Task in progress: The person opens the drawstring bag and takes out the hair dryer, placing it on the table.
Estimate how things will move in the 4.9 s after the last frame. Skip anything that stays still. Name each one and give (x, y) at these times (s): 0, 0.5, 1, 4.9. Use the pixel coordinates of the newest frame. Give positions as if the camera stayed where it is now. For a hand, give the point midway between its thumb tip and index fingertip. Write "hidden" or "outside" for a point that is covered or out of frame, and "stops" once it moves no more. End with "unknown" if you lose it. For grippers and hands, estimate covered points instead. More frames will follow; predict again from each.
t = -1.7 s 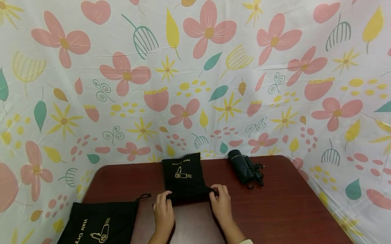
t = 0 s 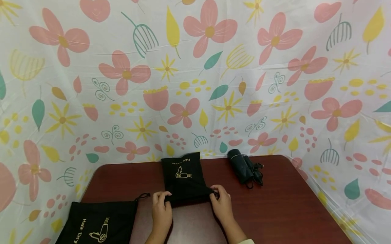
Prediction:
black drawstring bag with gold print: (185, 179) (185, 179) (185, 179) (187, 188)
left hand: (176, 198) (181, 198) (182, 197) (205, 213)

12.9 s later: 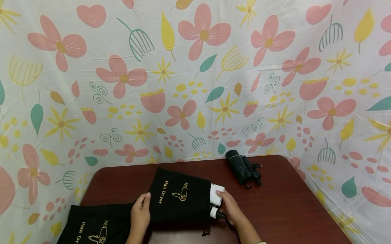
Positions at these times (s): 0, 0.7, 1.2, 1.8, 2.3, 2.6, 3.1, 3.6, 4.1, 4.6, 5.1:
black drawstring bag with gold print: (181, 198) (177, 197) (173, 195) stops
white hair dryer with black cord: (216, 198) (215, 197) (215, 195) (215, 194) (217, 192) (219, 191) (221, 189) (222, 188) stops
left hand: (157, 193) (154, 192) (151, 191) (151, 190) (148, 188) (150, 189) (161, 192) (170, 199) (178, 207) (182, 214) (183, 215)
right hand: (220, 190) (224, 189) (228, 189) (231, 189) (236, 189) (238, 190) (240, 189) stops

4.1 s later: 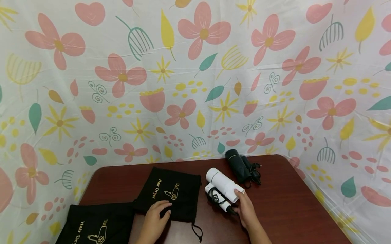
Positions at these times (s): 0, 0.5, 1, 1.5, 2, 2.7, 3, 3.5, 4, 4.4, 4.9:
black drawstring bag with gold print: (170, 195) (170, 194) (169, 194) (169, 194) (168, 193) (167, 192) (166, 191) (166, 190) (164, 188) (162, 187) (162, 185)
white hair dryer with black cord: (222, 187) (223, 186) (223, 186) (224, 185) (224, 184) (225, 184) (225, 184) (224, 183) (223, 182) stops
left hand: (177, 207) (182, 213) (183, 215) (182, 214) (182, 211) (181, 209) (181, 208) (180, 207) (178, 204) stops

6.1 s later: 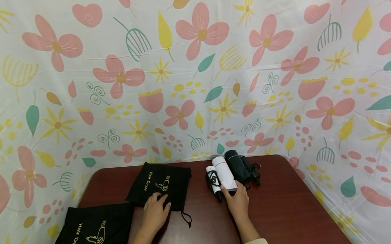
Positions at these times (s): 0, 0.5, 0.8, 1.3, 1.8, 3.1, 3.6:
black drawstring bag with gold print: (159, 186) (158, 184) (156, 184) (155, 183) (153, 183) (147, 181) (144, 181)
left hand: (176, 200) (174, 198) (173, 197) (171, 195) (171, 192) (164, 190) (162, 190)

